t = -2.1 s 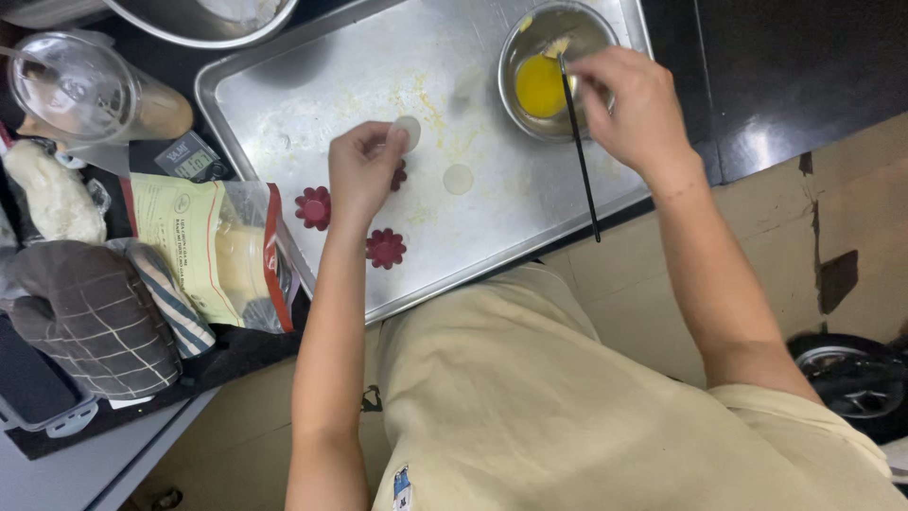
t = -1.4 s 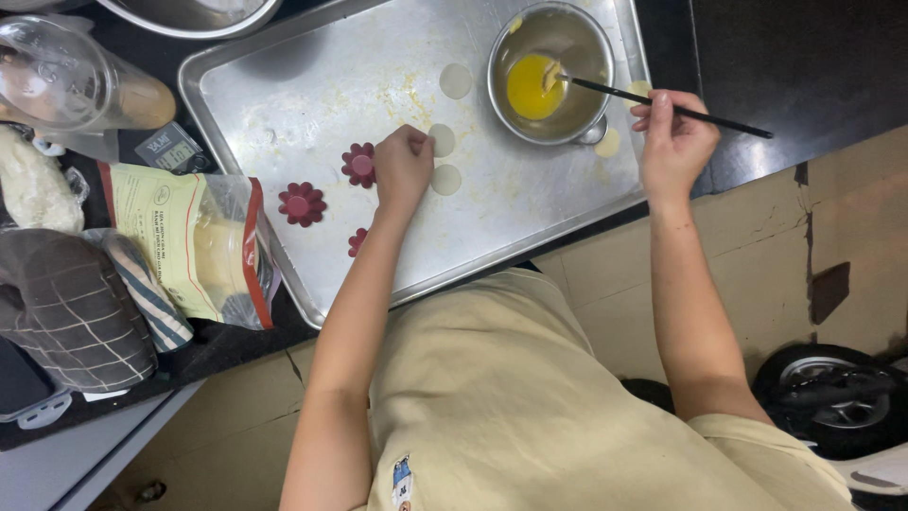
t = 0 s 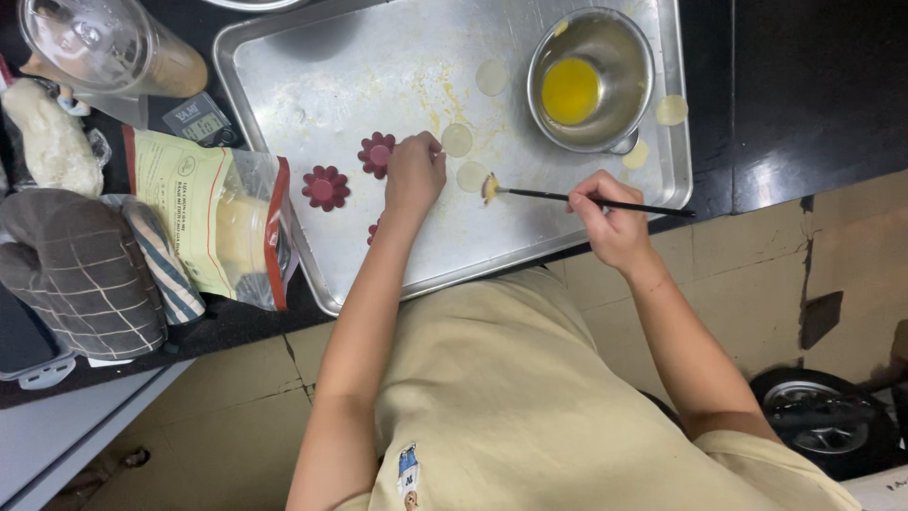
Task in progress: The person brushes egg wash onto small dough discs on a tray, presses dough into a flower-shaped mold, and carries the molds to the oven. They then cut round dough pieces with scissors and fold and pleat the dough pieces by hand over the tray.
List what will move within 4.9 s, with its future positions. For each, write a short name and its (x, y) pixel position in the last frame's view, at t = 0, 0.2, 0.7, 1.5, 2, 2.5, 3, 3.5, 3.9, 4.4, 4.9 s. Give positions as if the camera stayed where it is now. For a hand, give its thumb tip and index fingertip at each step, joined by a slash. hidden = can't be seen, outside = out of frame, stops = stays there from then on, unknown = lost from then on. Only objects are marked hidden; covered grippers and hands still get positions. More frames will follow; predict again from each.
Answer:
black-handled pastry brush: (589, 200) (565, 199) (586, 203) (637, 187) (627, 182) (563, 192) (564, 195) (593, 217) (528, 194) (558, 188) (550, 162)
left hand: (443, 150)/(438, 146) (440, 164)/(436, 165) (443, 172)/(442, 170) (461, 175)/(453, 172) (459, 202)/(456, 200) (437, 143)/(440, 131) (447, 128)/(440, 111) (454, 132)/(452, 129) (427, 145)/(434, 138) (431, 142)/(437, 129) (443, 135)/(435, 131)
right hand: (573, 194)/(575, 199) (558, 197)/(560, 200) (569, 192)/(570, 199) (632, 176)/(617, 175) (605, 175)/(608, 173) (545, 186)/(545, 189) (543, 188)/(544, 188) (573, 209)/(571, 204) (521, 194)/(519, 187) (539, 180)/(539, 176) (533, 152)/(533, 154)

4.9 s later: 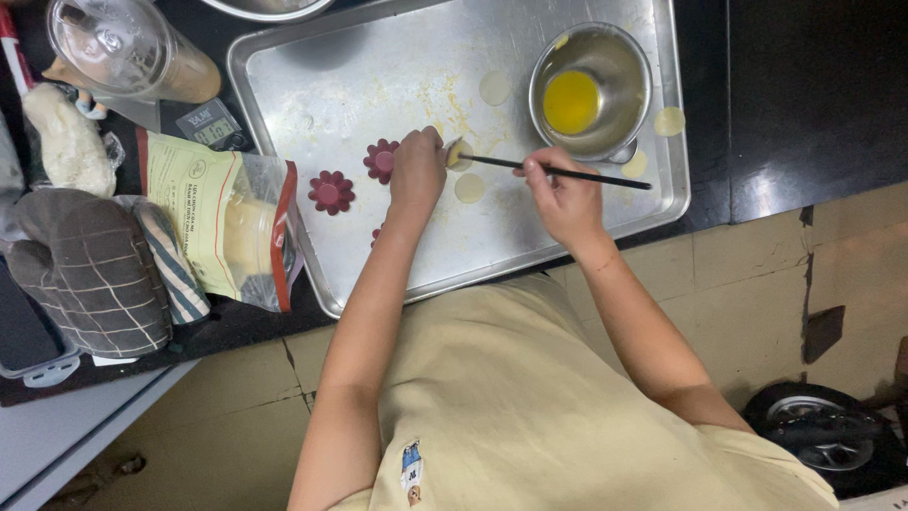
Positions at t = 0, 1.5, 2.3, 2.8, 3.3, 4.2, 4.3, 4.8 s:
black-handled pastry brush: (550, 170) (641, 144) stops
small pale dough disc: (470, 187) (477, 189) (451, 212) (459, 213) (464, 214) (458, 216) stops
red flower-shaped mold: (383, 160) (420, 195) (446, 196) (453, 199) (458, 200) stops
left hand: (447, 145)/(439, 140) (429, 208)/(422, 186) (419, 199)/(445, 189) (428, 201)/(451, 194) (433, 201)/(456, 196) (430, 203)/(456, 198) (428, 203)/(454, 197) (428, 209)/(454, 205)
right hand: (535, 161)/(534, 163) (482, 184)/(486, 176) (466, 207)/(472, 187) (470, 209)/(473, 184) (471, 206)/(473, 175) (474, 215)/(465, 176) (472, 222)/(463, 175) (461, 207)/(453, 176)

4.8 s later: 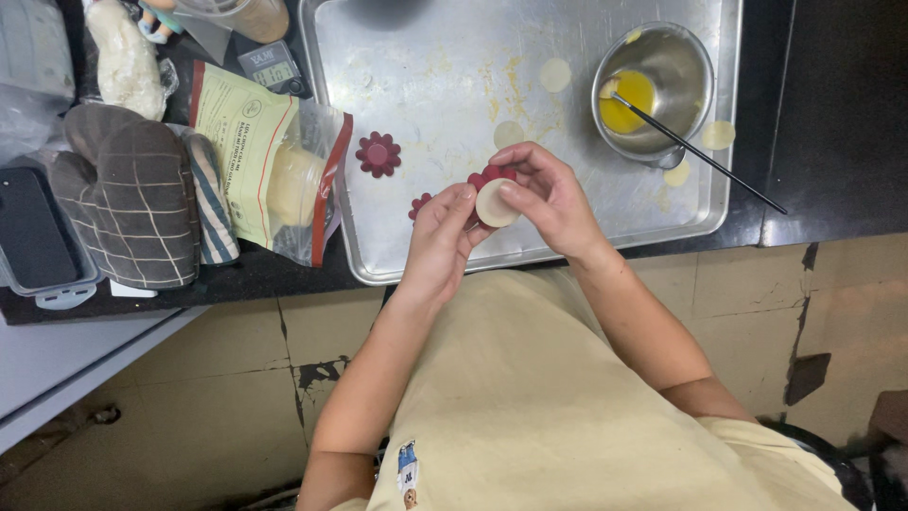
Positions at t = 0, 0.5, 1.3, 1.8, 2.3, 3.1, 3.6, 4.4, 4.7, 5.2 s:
small pale dough disc: (498, 203) (480, 207) (464, 214) (371, 213) (394, 208) hidden hidden hidden hidden hidden
red flower-shaped mold: (494, 190) (477, 194) (459, 201) (367, 207) (387, 204) (435, 200) (440, 205) (505, 294) (498, 279) (499, 288)
red flower-shaped mold: (421, 209) (421, 209) (436, 208) (442, 208) (454, 186) (441, 212) (443, 212) (499, 309) (492, 293) (495, 300)
left hand: (465, 190)/(489, 190) (446, 196)/(470, 192) (428, 204)/(450, 197) (375, 217)/(367, 197) (369, 220)/(379, 199) (410, 213)/(431, 192) (424, 219)/(445, 197) (502, 338)/(490, 300) (507, 321)/(485, 290) (503, 331)/(486, 294)
right hand: (498, 192)/(494, 160) (484, 204)/(469, 168) (478, 204)/(453, 177) (450, 232)/(439, 186) (453, 210)/(446, 166) (465, 233)/(446, 180) (468, 234)/(445, 185) (520, 320)/(521, 293) (515, 314)/(514, 285) (516, 320)/(515, 294)

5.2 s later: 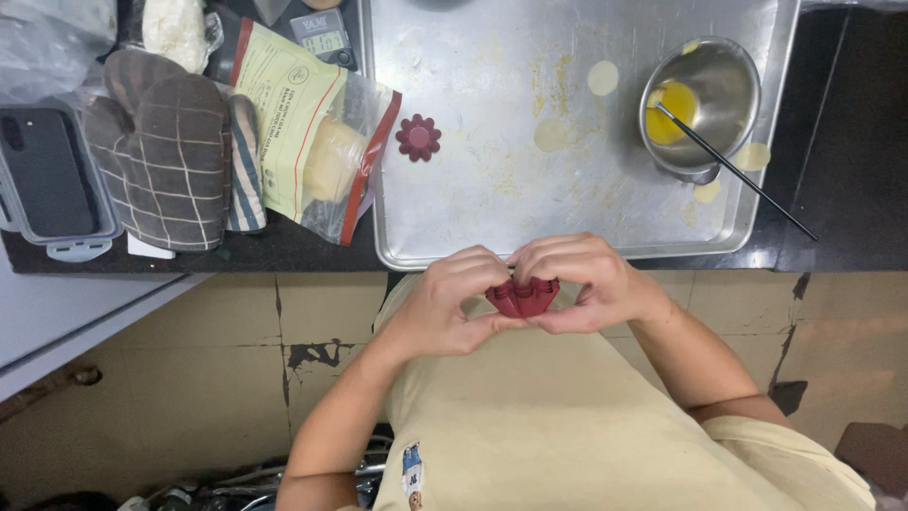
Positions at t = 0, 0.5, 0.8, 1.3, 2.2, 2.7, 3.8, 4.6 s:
red flower-shaped mold: (522, 285) (494, 263) (484, 259) hidden hidden hidden hidden hidden
red flower-shaped mold: (522, 297) (494, 277) (486, 272) (407, 254) (431, 333) (401, 364) outside outside
red flower-shaped mold: (417, 138) (417, 138) (417, 138) (430, 142) (432, 387) (399, 432) outside outside
left hand: (521, 328)/(509, 290) (495, 310)/(483, 272) (493, 303)/(478, 276) (419, 274)/(405, 252) (450, 337)/(420, 355) (438, 354)/(396, 374) outside outside
right hand: (535, 319)/(538, 293) (508, 305)/(509, 276) (504, 295)/(501, 275) (448, 170)/(437, 114) (492, 333)/(476, 287) (463, 358)/(425, 307) outside outside

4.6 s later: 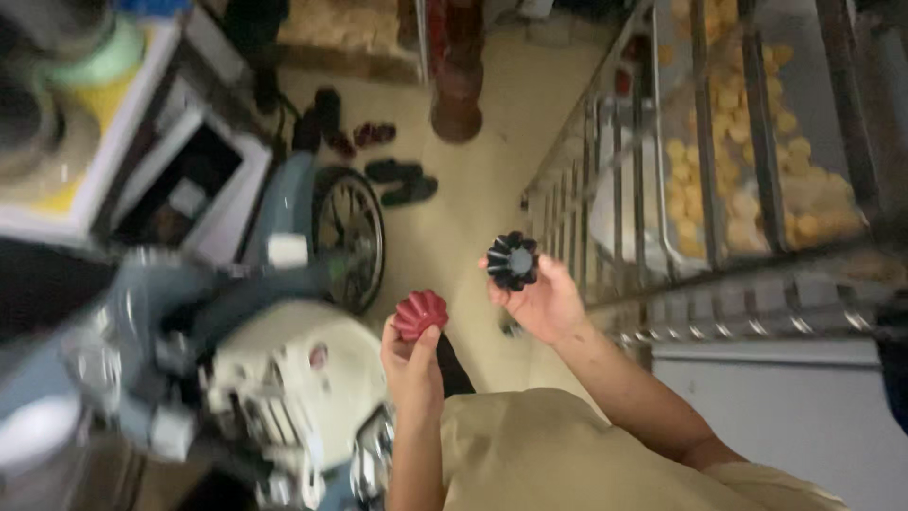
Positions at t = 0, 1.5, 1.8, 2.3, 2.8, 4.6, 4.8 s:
red flower-shaped mold: (420, 315) outside outside outside outside hidden hidden
red flower-shaped mold: (512, 261) (669, 0) outside outside outside hidden hidden
left hand: (434, 328)/(418, 313) outside outside outside outside outside (621, 7)/(626, 14)
right hand: (545, 255)/(506, 243) (659, 16)/(676, 34) outside outside outside unknown

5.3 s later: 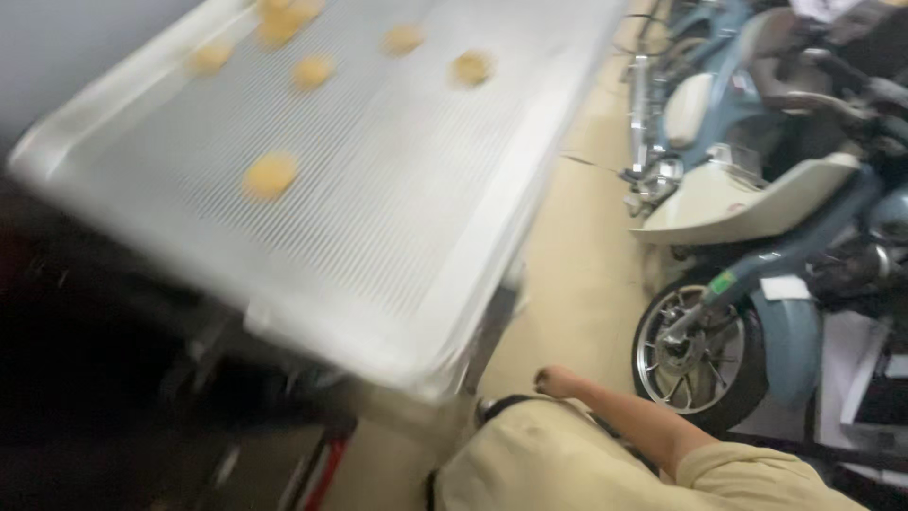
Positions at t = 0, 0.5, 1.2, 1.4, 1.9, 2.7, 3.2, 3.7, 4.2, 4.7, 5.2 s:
left hand: (408, 452)/(402, 445) (457, 338)/(450, 335) (537, 246)/(528, 251) (527, 219)/(519, 230) (520, 120)/(510, 128) outside outside outside outside stops
right hand: (518, 390)/(520, 380) (605, 317)/(609, 339) (599, 143)/(588, 140) (623, 138)/(617, 143) (643, 98)/(645, 107) outside outside outside outside stops

